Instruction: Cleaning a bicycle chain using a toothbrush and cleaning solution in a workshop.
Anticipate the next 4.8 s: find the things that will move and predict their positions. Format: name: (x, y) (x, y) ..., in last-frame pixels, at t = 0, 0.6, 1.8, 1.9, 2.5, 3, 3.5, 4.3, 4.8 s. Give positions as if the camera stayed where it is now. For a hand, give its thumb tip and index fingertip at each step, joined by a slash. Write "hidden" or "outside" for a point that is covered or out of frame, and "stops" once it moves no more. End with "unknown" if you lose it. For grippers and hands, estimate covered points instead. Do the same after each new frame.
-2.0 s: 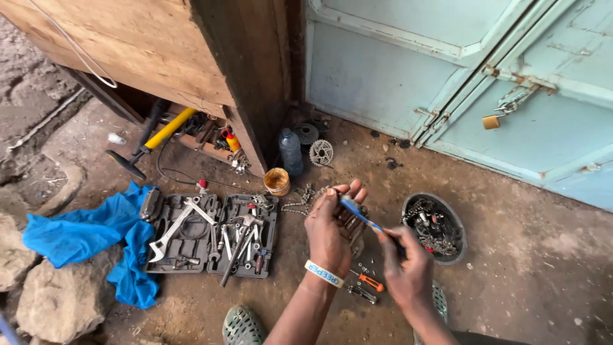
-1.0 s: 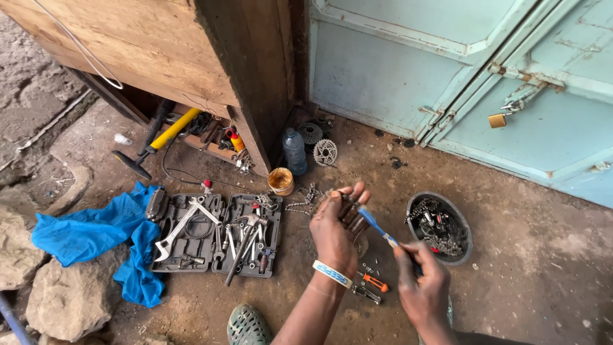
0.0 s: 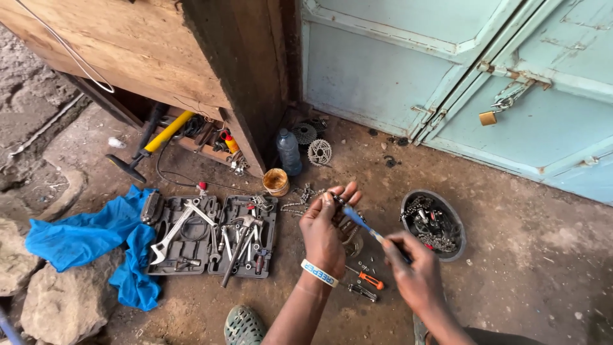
blue toothbrush: (373, 232) (378, 224) (387, 210) (393, 206) (350, 256) (381, 203) (371, 230) (370, 222) (376, 230)
short length of bicycle chain: (346, 211) (365, 218) (359, 203) (357, 204) (343, 202) (346, 204) (344, 202) (357, 212) (342, 197)
left hand: (331, 194)/(342, 190) (353, 199)/(366, 199) (350, 197)/(362, 188) (347, 196)/(360, 188) (339, 198)/(350, 190) (337, 198)/(352, 189) (342, 201)/(353, 186) (351, 203)/(361, 189) (338, 190)/(341, 178)
right hand: (385, 244)/(383, 251) (386, 232)/(392, 243) (393, 227)/(388, 223) (397, 221)/(393, 222) (354, 254)/(355, 251) (389, 206)/(389, 208) (384, 242)/(384, 250) (382, 233)/(384, 242) (388, 233)/(394, 245)

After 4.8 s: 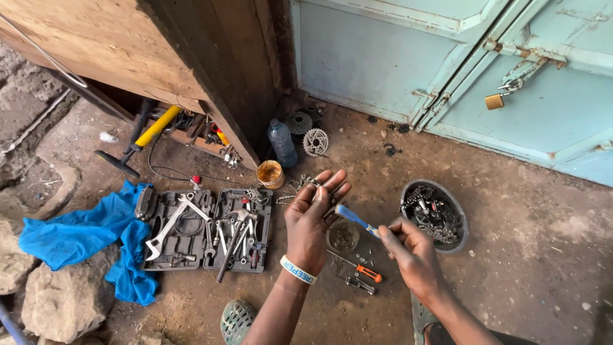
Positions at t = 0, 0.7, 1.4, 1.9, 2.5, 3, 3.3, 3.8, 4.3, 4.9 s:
blue toothbrush: (370, 228) (364, 223) (368, 218) (368, 223) (376, 227) (388, 206) (393, 200) (358, 219) (380, 230) (353, 244)
short length of bicycle chain: (330, 196) (351, 209) (356, 214) (358, 208) (343, 195) (353, 203) (358, 201) (335, 201) (339, 204) (345, 205)
left hand: (325, 189)/(329, 175) (341, 199)/(353, 184) (344, 199)/(355, 180) (350, 204)/(365, 184) (325, 190)/(337, 163) (341, 200)/(348, 170) (356, 202)/(367, 179) (322, 190)/(338, 172) (326, 193)/(339, 178) (340, 197)/(355, 185)
right hand: (382, 231)/(388, 244) (373, 228)/(387, 241) (378, 223)/(386, 234) (373, 235)/(378, 232) (387, 237)/(394, 241) (364, 226)/(364, 224) (368, 220)/(369, 217) (366, 230)/(365, 233) (390, 236)/(395, 239) (359, 246)/(362, 245)

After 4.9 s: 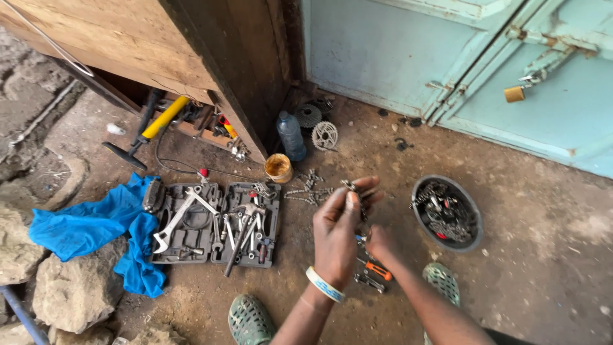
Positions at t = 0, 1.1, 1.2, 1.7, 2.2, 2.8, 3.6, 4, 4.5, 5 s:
blue toothbrush: (361, 240) (377, 214) (376, 211) (381, 218) (385, 219) (378, 213) (404, 201) (401, 194) (382, 217) (382, 215)
short length of bicycle chain: (360, 199) (359, 207) (362, 206) (361, 204) (357, 203) (369, 209) (359, 197) (366, 194) (349, 195) (365, 198)
left hand: (355, 192)/(371, 179) (356, 198)/(360, 178) (355, 196)/(363, 177) (353, 196)/(363, 178) (347, 195)/(357, 174) (359, 199)/(375, 189) (345, 191)/(357, 169) (349, 188)/(359, 183) (333, 185)/(340, 183) (347, 186)/(361, 187)
right hand: (368, 241)/(371, 240) (389, 228)/(390, 233) (386, 226)/(387, 231) (392, 229)/(401, 243) (397, 230)/(407, 242) (387, 224)/(395, 236) (387, 229)/(386, 215) (380, 213)/(381, 218) (389, 229)/(383, 228) (386, 225)/(397, 246)

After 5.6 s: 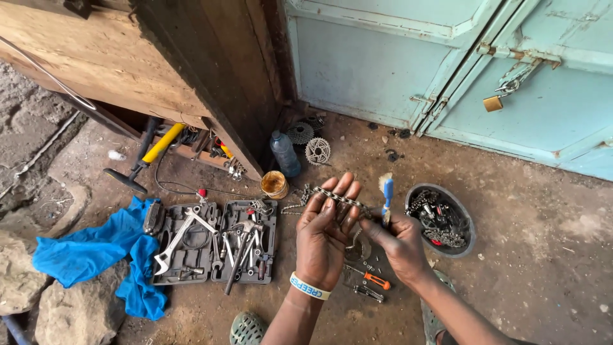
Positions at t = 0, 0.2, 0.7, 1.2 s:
blue toothbrush: (387, 207) (381, 213) (368, 224) (382, 215)
short length of bicycle chain: (345, 200) (351, 204) (344, 200) (376, 212)
left hand: (333, 201)/(337, 183) (341, 201)/(346, 182) (337, 198)/(351, 182) (367, 200)/(383, 183)
right hand: (362, 223)/(361, 222) (358, 224)/(360, 222) (374, 234)/(386, 254) (387, 224)/(387, 241)

